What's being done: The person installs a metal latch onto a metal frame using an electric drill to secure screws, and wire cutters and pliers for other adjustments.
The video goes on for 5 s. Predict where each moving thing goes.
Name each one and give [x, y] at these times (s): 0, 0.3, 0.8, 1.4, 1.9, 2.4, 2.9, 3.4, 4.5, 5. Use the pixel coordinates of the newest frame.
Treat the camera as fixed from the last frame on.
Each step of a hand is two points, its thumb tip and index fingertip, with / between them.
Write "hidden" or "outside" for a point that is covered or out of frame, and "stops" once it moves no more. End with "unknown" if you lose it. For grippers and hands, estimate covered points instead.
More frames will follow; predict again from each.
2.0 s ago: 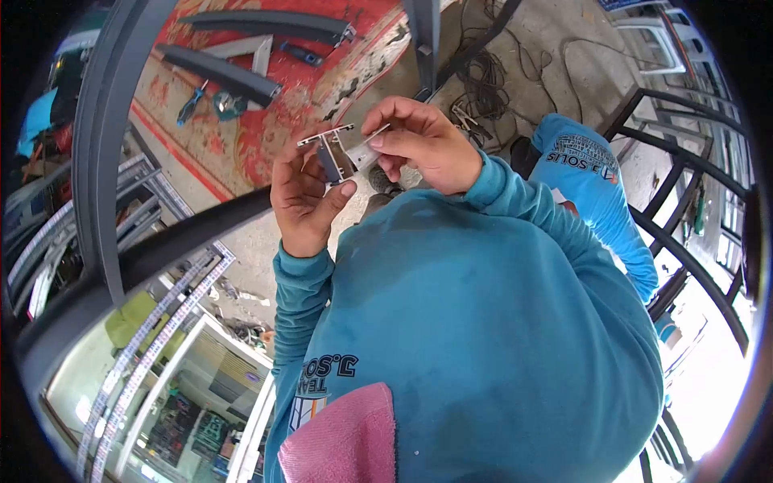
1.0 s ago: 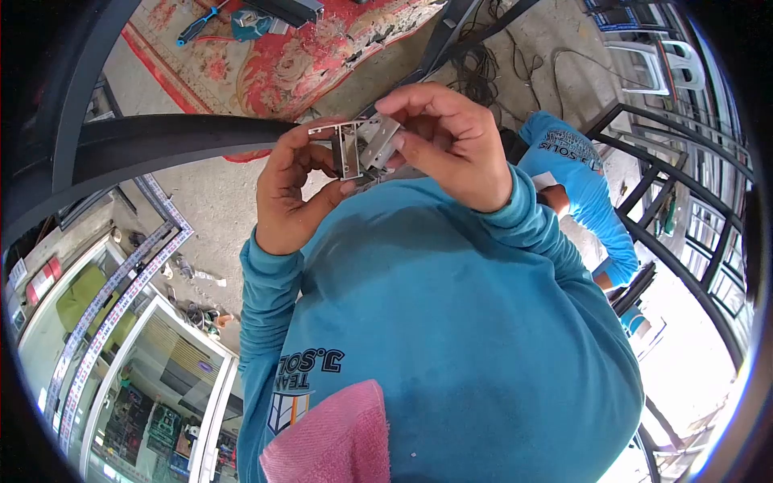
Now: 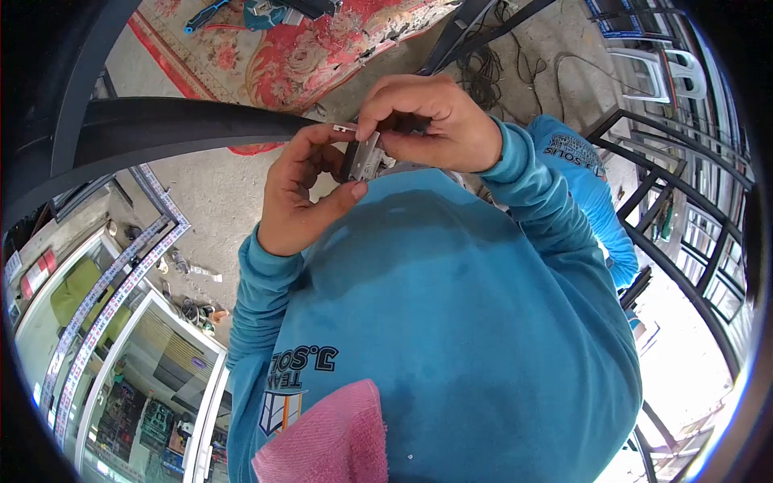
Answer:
short aluminum profile offcut: [351, 155] [347, 157] [342, 166] [339, 168] [349, 157] [376, 106] [310, 161] [332, 94] [447, 19] [483, 102]
small silver metal latch piece: [367, 158] [362, 161] [356, 169] [353, 169] [364, 158] [393, 108] [321, 159] [342, 96] [461, 24] [435, 119]
left hand: [365, 190]/[346, 128] [361, 185]/[343, 134] [356, 193]/[339, 142] [358, 195]/[338, 144] [365, 180]/[344, 133] [389, 130]/[366, 90] [336, 168]/[298, 155] [359, 110]/[322, 92] [461, 41]/[446, 1] [474, 120]/[498, 87]
right hand: [393, 134]/[366, 134] [381, 142]/[359, 140] [379, 145]/[349, 152] [369, 149]/[346, 149] [381, 139]/[358, 134] [406, 72]/[385, 59] outside outside [480, 57]/[479, 61] [513, 124]/[512, 123]

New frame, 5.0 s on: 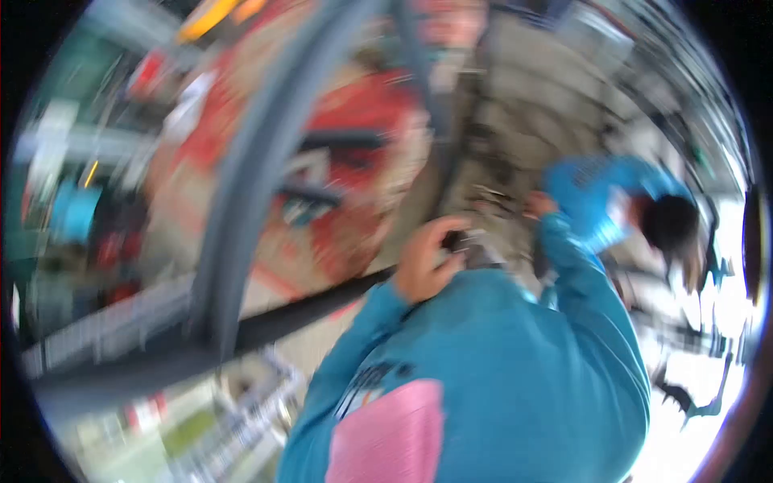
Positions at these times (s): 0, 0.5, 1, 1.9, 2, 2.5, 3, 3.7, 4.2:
short aluminum profile offcut: [457, 242] [447, 314] [548, 390] [515, 425] [513, 433] outside outside outside [254, 426]
small silver metal latch piece: [440, 262] [455, 318] [548, 395] [513, 429] [510, 437] outside hidden hidden [257, 424]
left hand: [458, 256]/[460, 225] [447, 326]/[455, 308] [539, 398]/[555, 387] [509, 429]/[525, 422] [503, 438]/[520, 434] outside outside outside [260, 431]/[251, 420]
right hand: [526, 198]/[526, 197] [491, 330]/[493, 327] [490, 374]/[491, 371] [483, 398]/[483, 394] [469, 412]/[469, 408] [458, 455]/[460, 454] [473, 467]/[473, 466] [450, 427]/[450, 424] [319, 366]/[320, 362]

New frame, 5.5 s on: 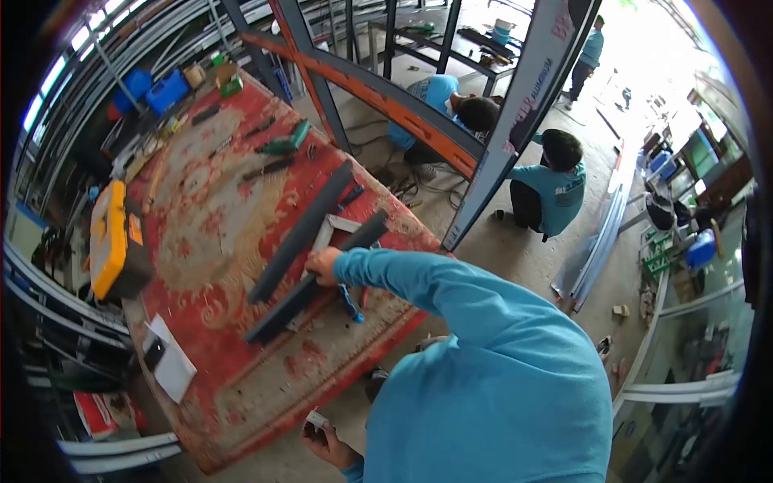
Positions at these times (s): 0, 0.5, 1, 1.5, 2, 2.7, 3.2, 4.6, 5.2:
short aluminum profile offcut: [314, 427] [246, 387] [251, 374] [234, 404] [230, 389] [422, 305] [539, 251] [472, 231] [512, 200]
small silver metal latch piece: [318, 419] [251, 378] [255, 368] [237, 397] [235, 382] [429, 307] [543, 253] [475, 228] hidden
tin snips with yellow and blue handles: [412, 204] [412, 204] [412, 204] [412, 204] [412, 204] [412, 204] [412, 204] [405, 205] [521, 207]
long dark gray aluminum bar: [312, 285] [291, 304] [297, 336] stops
long dark gray aluminum bar: [302, 232] [302, 232] [302, 232] [289, 240] [253, 289] stops
left hand: [324, 425]/[307, 421] [255, 387]/[243, 378] [258, 378]/[246, 368] [243, 404]/[227, 396] [243, 390]/[229, 381] [426, 318]/[423, 296] [542, 260]/[539, 243] [478, 226]/[471, 232] [516, 203]/[506, 191]
right hand: [320, 279]/[310, 270] [286, 303]/[275, 293] [294, 337]/[286, 324] [281, 257]/[272, 250] [230, 316]/[224, 307] [459, 335]/[456, 328] [524, 264]/[519, 260] [417, 208]/[417, 208] [540, 208]/[528, 211]

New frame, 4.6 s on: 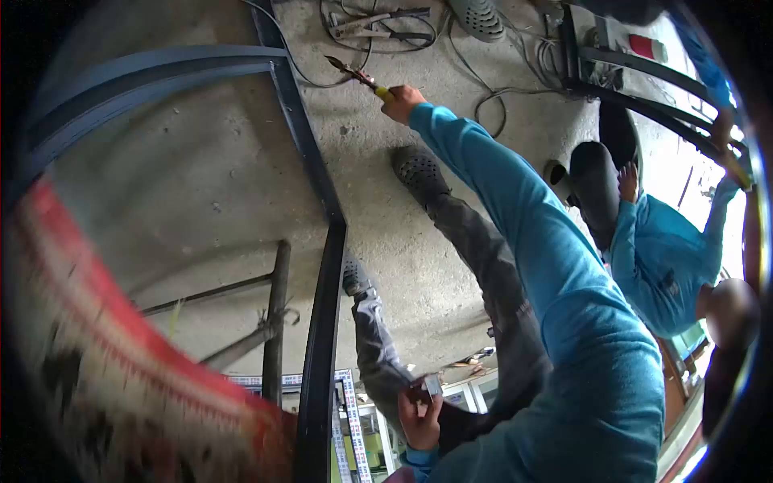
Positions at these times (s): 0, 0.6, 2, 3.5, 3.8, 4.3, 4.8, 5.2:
short aluminum profile offcut: [422, 391] outside outside outside stops
small silver metal latch piece: [432, 386] hidden outside outside stops
tin snips with yellow and blue handles: [366, 81] outside hidden hidden hidden hidden hidden hidden
left hand: [439, 395]/[419, 382] outside unknown
right hand: [389, 109]/[391, 100] [513, 482]/[499, 478] outside outside outside outside stops

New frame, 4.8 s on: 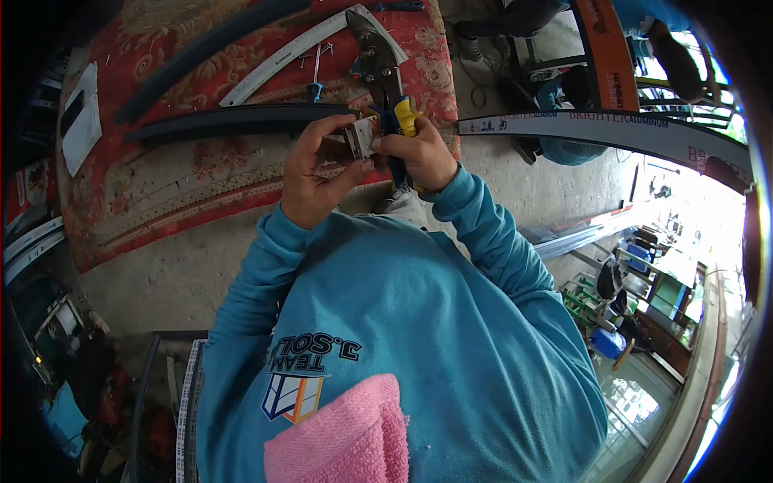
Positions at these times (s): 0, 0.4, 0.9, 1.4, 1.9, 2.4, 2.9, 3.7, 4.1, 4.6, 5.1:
short aluminum profile offcut: [349, 141] [346, 142] [345, 139] [348, 135] [345, 134] [344, 132] [343, 132] [368, 128] [365, 131] stops
small silver metal latch piece: [365, 136] [360, 138] [359, 135] [361, 131] [357, 129] [355, 129] [352, 128] [387, 121] [398, 122] [368, 77] [359, 57]
tin snips with yellow and blue handles: [390, 92] [385, 91] [386, 89] [388, 87] [386, 86] [383, 85] [380, 83] [420, 87] [432, 97] [416, 113] [410, 98]
left hand: [364, 168]/[353, 120] [360, 166]/[351, 119] [359, 162]/[350, 117] [360, 158]/[350, 110] [356, 155]/[347, 110] [354, 154]/[344, 109] [350, 153]/[342, 110] [374, 155]/[374, 130] [397, 131]/[399, 119] [375, 83]/[371, 80] [365, 60]/[356, 58]
right hand: [377, 154]/[376, 140] [374, 148]/[373, 134] [372, 141]/[372, 136] [375, 136]/[371, 137] [370, 145]/[366, 139] [368, 135]/[364, 134] [361, 142]/[367, 118] [396, 133]/[402, 115] [410, 138]/[420, 108] [444, 166]/[445, 131] [422, 148]/[425, 108]

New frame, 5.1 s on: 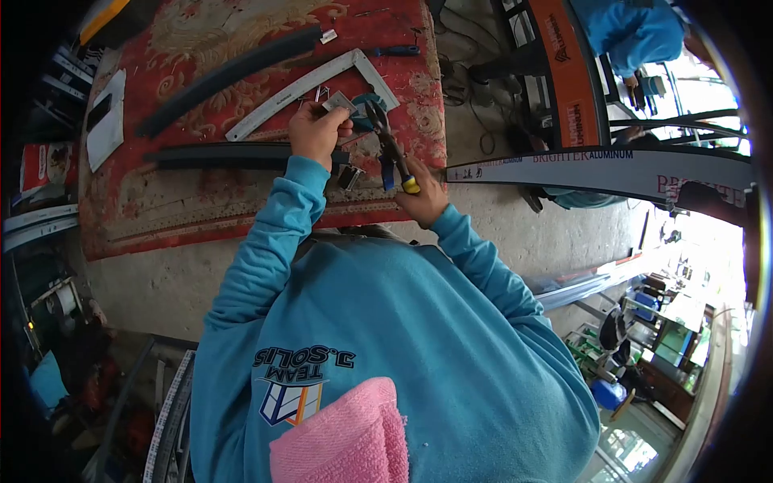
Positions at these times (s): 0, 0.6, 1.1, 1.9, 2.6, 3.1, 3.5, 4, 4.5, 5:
small silver metal latch piece: [338, 105] [315, 101] [330, 91] [328, 91] [330, 90] [333, 87] [334, 92] [349, 84] [355, 77] [359, 81]
tin snips with yellow and blue handles: [389, 145] [350, 142] [361, 137] [357, 134] [357, 135] [356, 134] [358, 140] [369, 134] stops
left hand: [343, 108]/[336, 106] [318, 102]/[311, 105] [329, 91]/[328, 95] [326, 91]/[328, 95] [326, 89]/[328, 94] [338, 89]/[332, 103] [337, 98]/[329, 116] [352, 89]/[340, 108] [357, 80]/[346, 98] [360, 85]/[347, 103]
right hand: [398, 194]/[404, 155] [370, 189]/[373, 151] [376, 182]/[378, 155] [372, 180]/[374, 154] [372, 179]/[374, 154] [367, 171]/[376, 157] [372, 179]/[380, 163] [381, 167]/[388, 145] [371, 157]/[384, 141] [373, 157]/[387, 142]

